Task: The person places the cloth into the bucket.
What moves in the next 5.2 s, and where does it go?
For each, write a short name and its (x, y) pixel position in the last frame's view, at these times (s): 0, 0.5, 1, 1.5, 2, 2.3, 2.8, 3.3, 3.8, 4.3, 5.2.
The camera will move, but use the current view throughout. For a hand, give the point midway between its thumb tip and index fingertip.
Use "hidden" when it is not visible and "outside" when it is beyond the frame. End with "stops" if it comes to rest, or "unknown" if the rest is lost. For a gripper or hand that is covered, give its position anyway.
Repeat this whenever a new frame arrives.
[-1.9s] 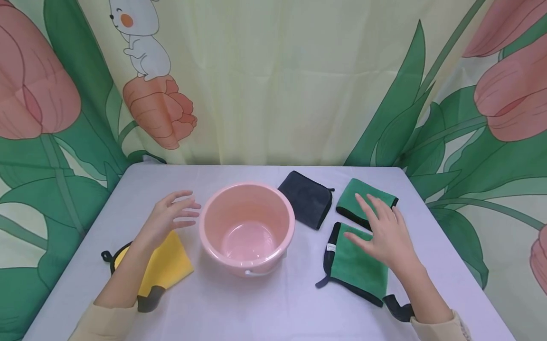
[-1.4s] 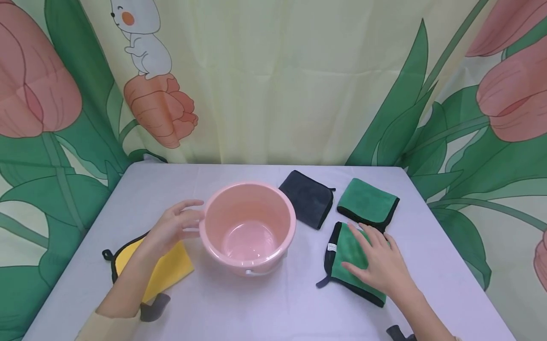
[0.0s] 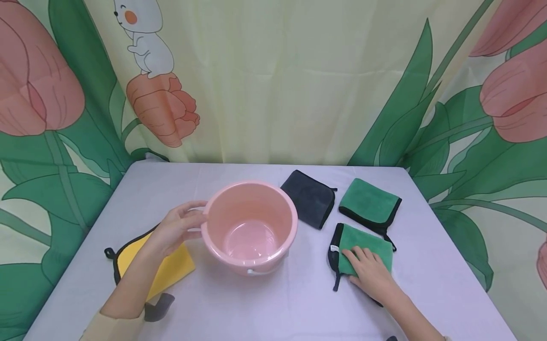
green cloth with black trim: (362, 256) (361, 249) (355, 231) (344, 204) (323, 189) (305, 185) (272, 189) (255, 197) (249, 204) (247, 212) (249, 227)
right hand: (349, 264) (351, 259) (351, 243) (343, 216) (323, 201) (306, 198) (276, 199) (253, 209) (242, 223) (239, 233) (241, 240)

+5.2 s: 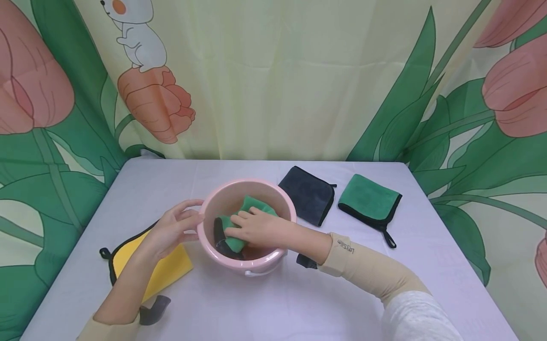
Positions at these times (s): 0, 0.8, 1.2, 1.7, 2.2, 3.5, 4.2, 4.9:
green cloth with black trim: (370, 201) (370, 201) (370, 201) (370, 201) (370, 201) (368, 193) (355, 177) (316, 165)
right hand: (239, 240) (242, 228) (306, 178) (356, 184) (362, 200) (368, 197) (360, 183) (329, 176)

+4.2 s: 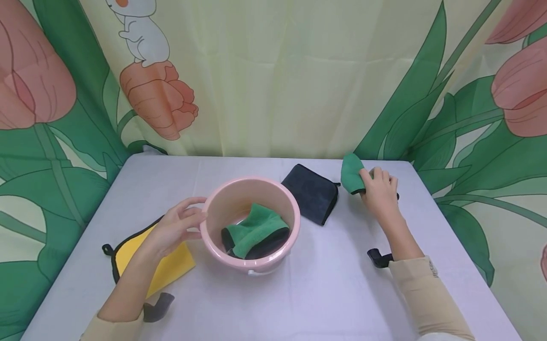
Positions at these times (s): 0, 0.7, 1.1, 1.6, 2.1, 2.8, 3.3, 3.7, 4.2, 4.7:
green cloth with black trim: (366, 179) (331, 170) (300, 175) (269, 192) (250, 204) (245, 211) (246, 218) (247, 221) stops
right hand: (365, 182) (335, 176) (311, 179) (280, 196) (259, 211) (249, 225) (243, 233) (245, 240) (249, 245) (258, 223)

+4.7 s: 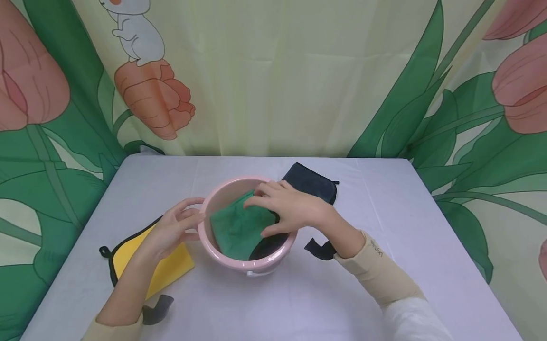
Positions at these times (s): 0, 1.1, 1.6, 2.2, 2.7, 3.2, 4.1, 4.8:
dark gray cloth: (310, 187) (310, 187) (306, 190) (308, 188) (310, 186) (312, 179) (292, 168) (264, 193)
right hand: (256, 223) (301, 192) (297, 198) (303, 194) (306, 190) (313, 182) (301, 174) (268, 200)

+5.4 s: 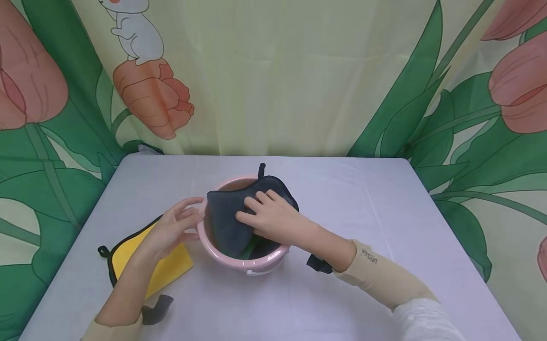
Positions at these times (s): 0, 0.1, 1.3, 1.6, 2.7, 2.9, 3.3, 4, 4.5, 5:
right hand: (248, 222) (246, 224) (245, 236) (246, 234) (300, 204) (298, 208) stops

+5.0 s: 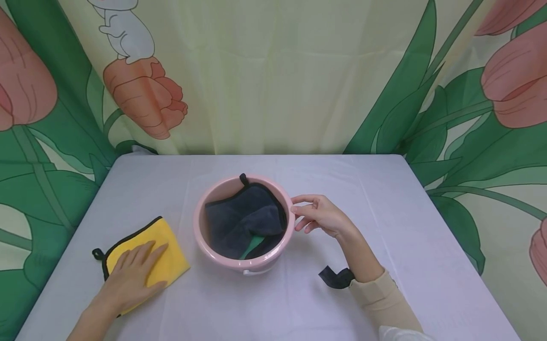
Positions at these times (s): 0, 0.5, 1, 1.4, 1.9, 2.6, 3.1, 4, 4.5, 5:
yellow cloth with black trim: (146, 263) (145, 262) (142, 257) (140, 253) (135, 242) (152, 205) (187, 197) (241, 207) (247, 213) (248, 218)
left hand: (170, 263) (167, 263) (165, 262) (163, 256) (155, 242) (173, 208) (205, 207) (260, 216) (268, 226) (268, 231)

